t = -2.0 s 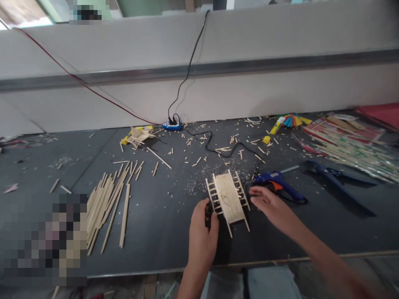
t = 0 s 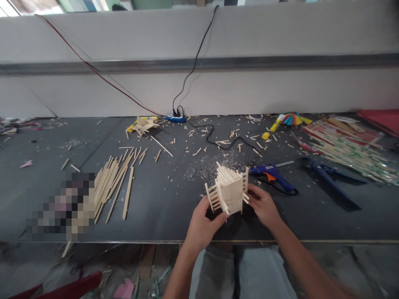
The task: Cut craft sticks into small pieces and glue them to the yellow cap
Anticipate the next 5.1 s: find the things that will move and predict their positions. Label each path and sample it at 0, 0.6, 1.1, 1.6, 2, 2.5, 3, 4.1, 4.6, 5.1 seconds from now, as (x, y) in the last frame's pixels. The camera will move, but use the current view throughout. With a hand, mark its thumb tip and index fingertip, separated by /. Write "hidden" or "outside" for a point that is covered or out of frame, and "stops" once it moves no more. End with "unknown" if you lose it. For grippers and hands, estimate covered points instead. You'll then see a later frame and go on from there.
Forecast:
wooden stick model with ladder sides: (228, 191) (226, 189) (221, 187) stops
smartphone: (65, 203) (65, 203) (65, 203) (65, 203) (65, 203) (65, 203) (68, 196) hidden (109, 218) (88, 203)
left hand: (227, 213)/(223, 196) (220, 210)/(217, 196) (215, 204)/(209, 188) (213, 201)/(207, 185) (214, 202)/(208, 186) (166, 191)/(163, 183) (79, 194)/(72, 196) unknown

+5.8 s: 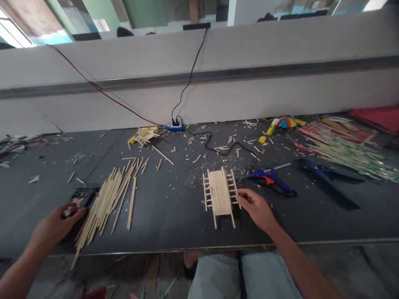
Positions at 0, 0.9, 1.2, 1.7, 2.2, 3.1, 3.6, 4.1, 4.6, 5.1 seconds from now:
wooden stick model with ladder sides: (219, 193) (219, 193) (219, 192) (219, 193) (220, 195) (206, 198) (225, 204) (232, 200) (233, 204) (232, 205)
smartphone: (80, 204) (72, 214) stops
left hand: (87, 208)/(79, 209) (203, 191)/(202, 185) (208, 193)/(210, 190) (206, 193)/(197, 182) (220, 204)/(207, 184) (202, 200)/(196, 185) (220, 205)/(213, 191) (178, 200)/(166, 189) (192, 169)/(183, 163) (205, 148)/(198, 144)
right hand: (237, 197)/(233, 194) (237, 197)/(233, 193) (237, 197)/(234, 193) (237, 197)/(234, 192) (238, 197)/(235, 192) (239, 197)/(236, 193) (240, 200)/(233, 197) (244, 192)/(238, 192) stops

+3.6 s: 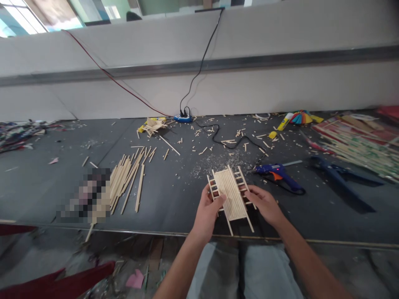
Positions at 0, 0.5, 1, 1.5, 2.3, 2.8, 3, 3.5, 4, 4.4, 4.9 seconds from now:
wooden stick model with ladder sides: (229, 194) (237, 192) (237, 196) (236, 196) (236, 193) (235, 190) (236, 189) (237, 187) stops
thin wooden stick: (170, 145) (170, 145) (170, 145) (170, 145) (146, 157) (154, 155) (158, 154) (167, 152) (195, 175) (196, 182) (190, 193)
left hand: (225, 195)/(218, 182) (183, 188)/(172, 177) (198, 160)/(189, 153) (211, 140)/(204, 136) (172, 150)/(175, 148) (161, 154)/(160, 152) (157, 157)/(156, 157) (171, 145)/(173, 146) (199, 160)/(200, 157) (203, 167)/(204, 163) (204, 175)/(203, 179)
right hand: (245, 192)/(238, 189) (249, 185)/(243, 184) (249, 185)/(242, 185) (249, 185)/(241, 187) (250, 183)/(243, 186) (250, 182)/(243, 183) (250, 182)/(243, 182) (253, 181)/(245, 182) stops

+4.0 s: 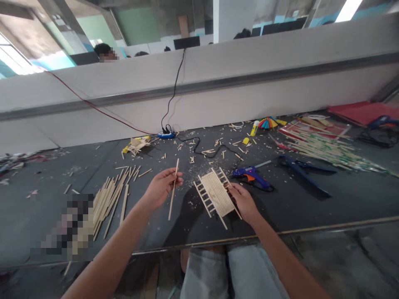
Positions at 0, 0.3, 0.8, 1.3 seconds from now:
thin wooden stick: (174, 189) (176, 196) (174, 208) (171, 142)
left hand: (178, 175)/(179, 172) (181, 181)/(182, 177) (185, 188)/(184, 191) (147, 164)/(146, 164)

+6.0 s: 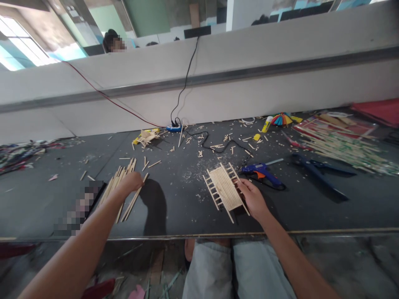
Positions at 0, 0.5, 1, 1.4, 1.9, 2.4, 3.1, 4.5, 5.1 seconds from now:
wooden stick model with ladder sides: (224, 189) (225, 188) (225, 188) (225, 188) (225, 189) (227, 185) (178, 162) (160, 153) (161, 151)
wooden craft stick: (137, 197) (137, 197) (137, 197) (137, 197) (137, 197) (138, 201) (131, 205) (133, 201) (149, 205)
wooden craft stick: (132, 200) (132, 200) (132, 200) (132, 200) (132, 200) (137, 201) (131, 207) (134, 206) (147, 200)
right hand: (238, 182)/(233, 183) (238, 182)/(234, 182) (238, 182)/(234, 183) (239, 182)/(234, 182) (238, 182)/(234, 182) (239, 181)/(235, 181) (186, 159)/(185, 161) (168, 152)/(169, 153) (192, 172)/(197, 177)

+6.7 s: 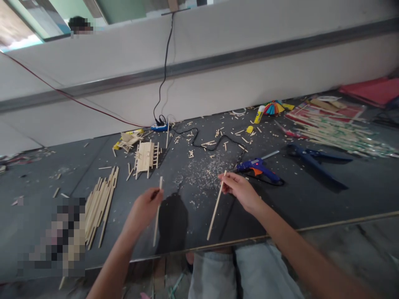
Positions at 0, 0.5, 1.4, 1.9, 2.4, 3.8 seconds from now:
wooden craft stick: (216, 205) (217, 206) (208, 227) (193, 236) (209, 222) (241, 218)
wooden craft stick: (158, 212) (110, 201) (130, 220) (190, 229) (204, 236) (118, 205)
left hand: (163, 191)/(163, 198) (138, 191)/(135, 188) (136, 207)/(136, 203) (197, 221)/(202, 220) (213, 231)/(218, 226) (118, 200)/(117, 189)
right hand: (222, 177)/(218, 179) (221, 179)/(217, 180) (212, 193)/(209, 194) (203, 210)/(203, 210) (213, 211)/(216, 211) (253, 191)/(249, 190)

